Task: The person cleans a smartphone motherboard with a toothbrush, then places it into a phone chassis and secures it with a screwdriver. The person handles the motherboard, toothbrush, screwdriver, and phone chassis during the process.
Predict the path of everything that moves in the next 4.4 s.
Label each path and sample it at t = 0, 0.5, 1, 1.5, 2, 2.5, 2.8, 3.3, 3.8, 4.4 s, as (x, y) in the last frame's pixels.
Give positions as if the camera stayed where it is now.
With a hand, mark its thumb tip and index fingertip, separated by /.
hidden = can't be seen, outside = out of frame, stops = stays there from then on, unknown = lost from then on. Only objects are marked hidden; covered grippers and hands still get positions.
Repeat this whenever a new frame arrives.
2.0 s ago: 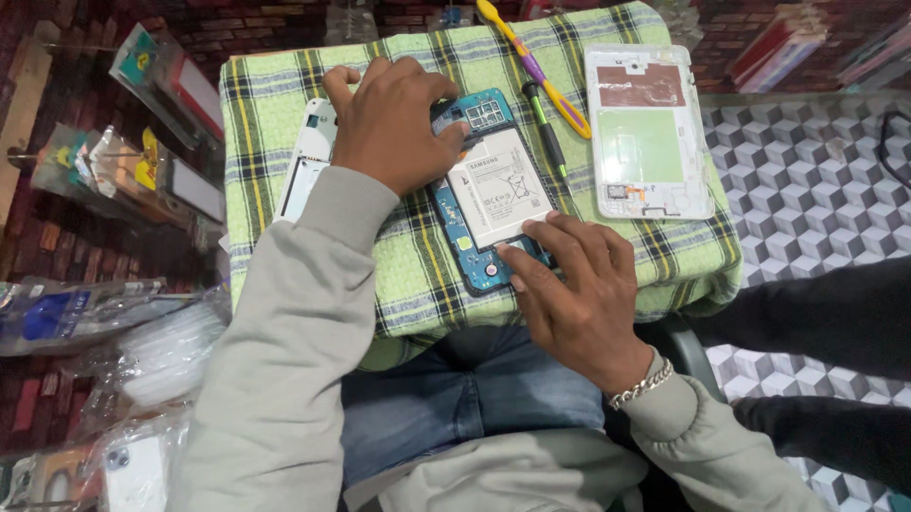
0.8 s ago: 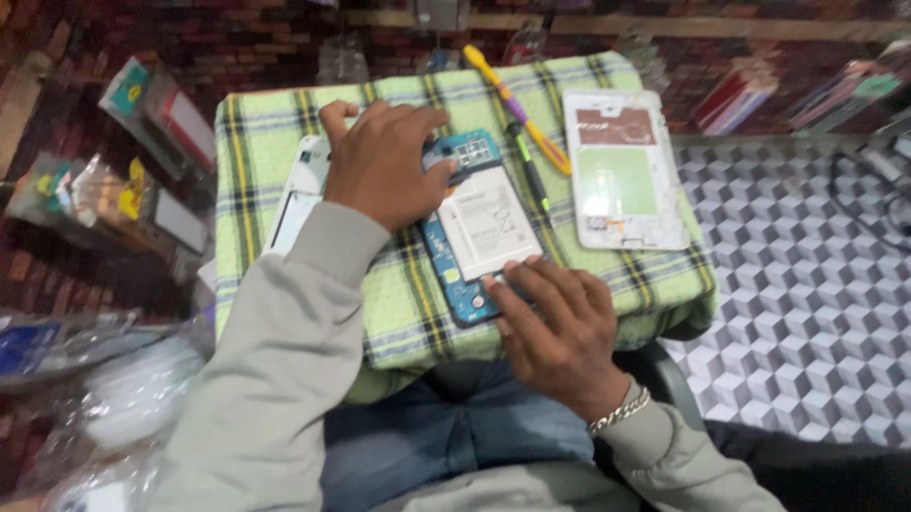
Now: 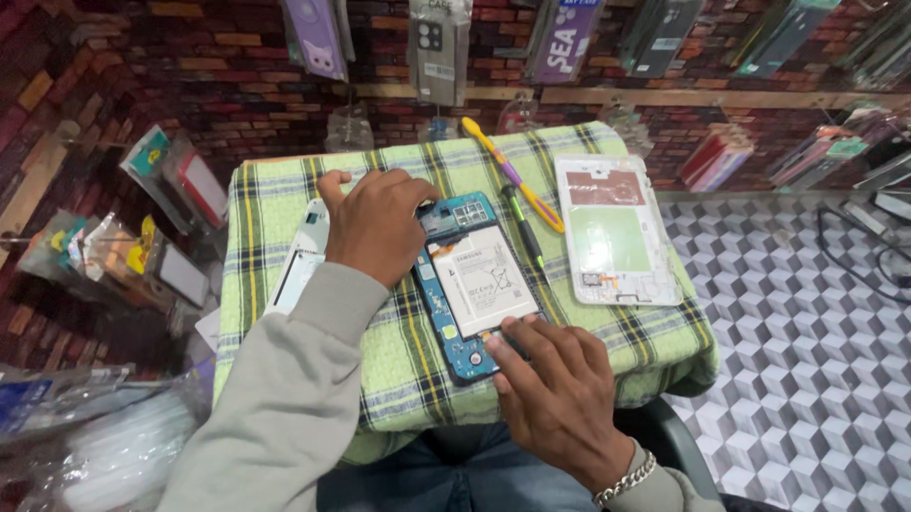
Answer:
left hand: (402, 211)/(435, 204) (403, 207)/(432, 205) (408, 208)/(437, 204) (426, 200)/(431, 174) (423, 199)/(430, 169) (423, 201)/(430, 172) (426, 203)/(429, 172) (429, 209)/(436, 189) (443, 217)/(443, 205) (443, 217)/(439, 202)
right hand: (503, 370)/(498, 335) (499, 375)/(484, 338) (495, 374)/(486, 333) (488, 373)/(490, 335) (486, 374)/(491, 339) (488, 375)/(492, 331) (485, 375)/(482, 333) (495, 377)/(484, 338) (504, 368)/(483, 325) (504, 371)/(489, 327)

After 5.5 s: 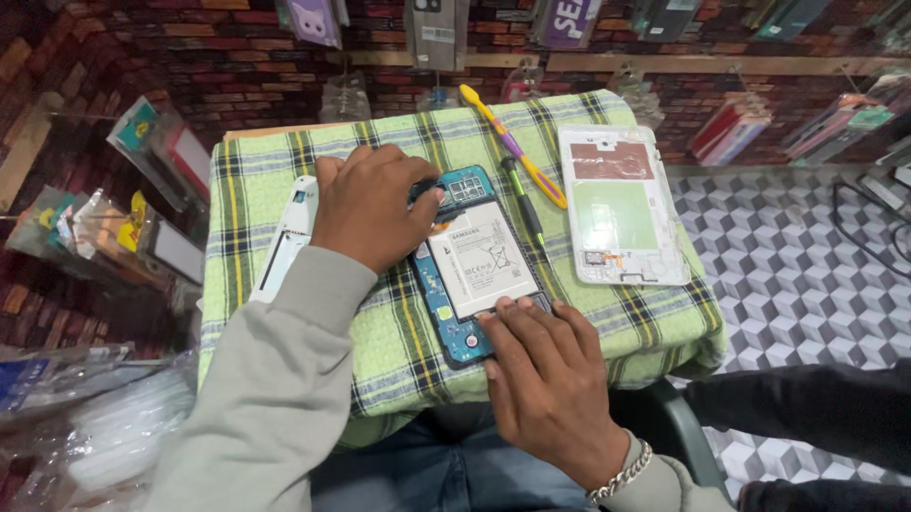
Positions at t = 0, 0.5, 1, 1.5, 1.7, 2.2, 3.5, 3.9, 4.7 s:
right hand: (493, 358)/(489, 314) (492, 357)/(488, 312) (487, 364)/(483, 314) (483, 364)/(474, 315) (483, 365)/(474, 319) (483, 362)/(474, 323) (479, 370)/(472, 320) (478, 369)/(476, 325) (486, 358)/(487, 321)

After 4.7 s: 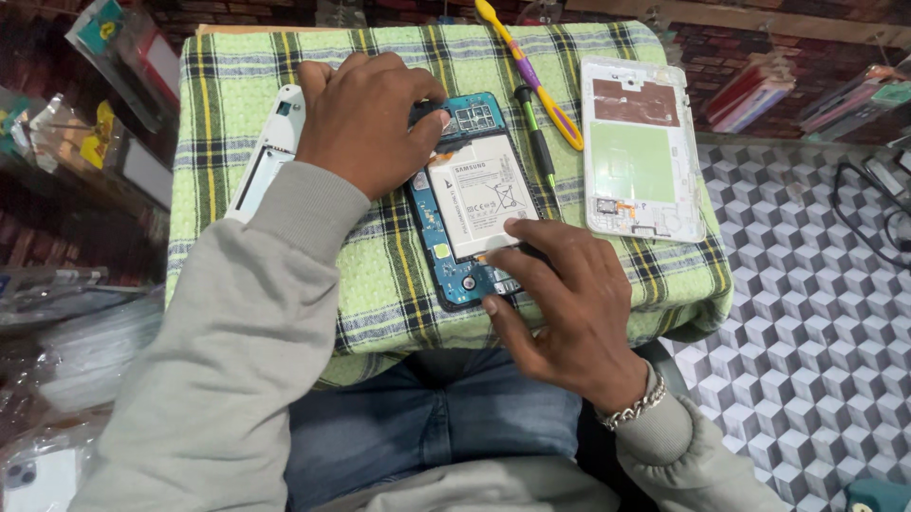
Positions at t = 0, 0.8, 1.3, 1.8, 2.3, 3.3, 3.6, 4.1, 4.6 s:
right hand: (492, 298)/(498, 257) (490, 301)/(488, 263) (493, 294)/(483, 263) (492, 291)/(493, 253) (495, 293)/(491, 256) (512, 301)/(478, 265) (511, 285)/(488, 248) (514, 281)/(503, 253) (514, 288)/(492, 267)

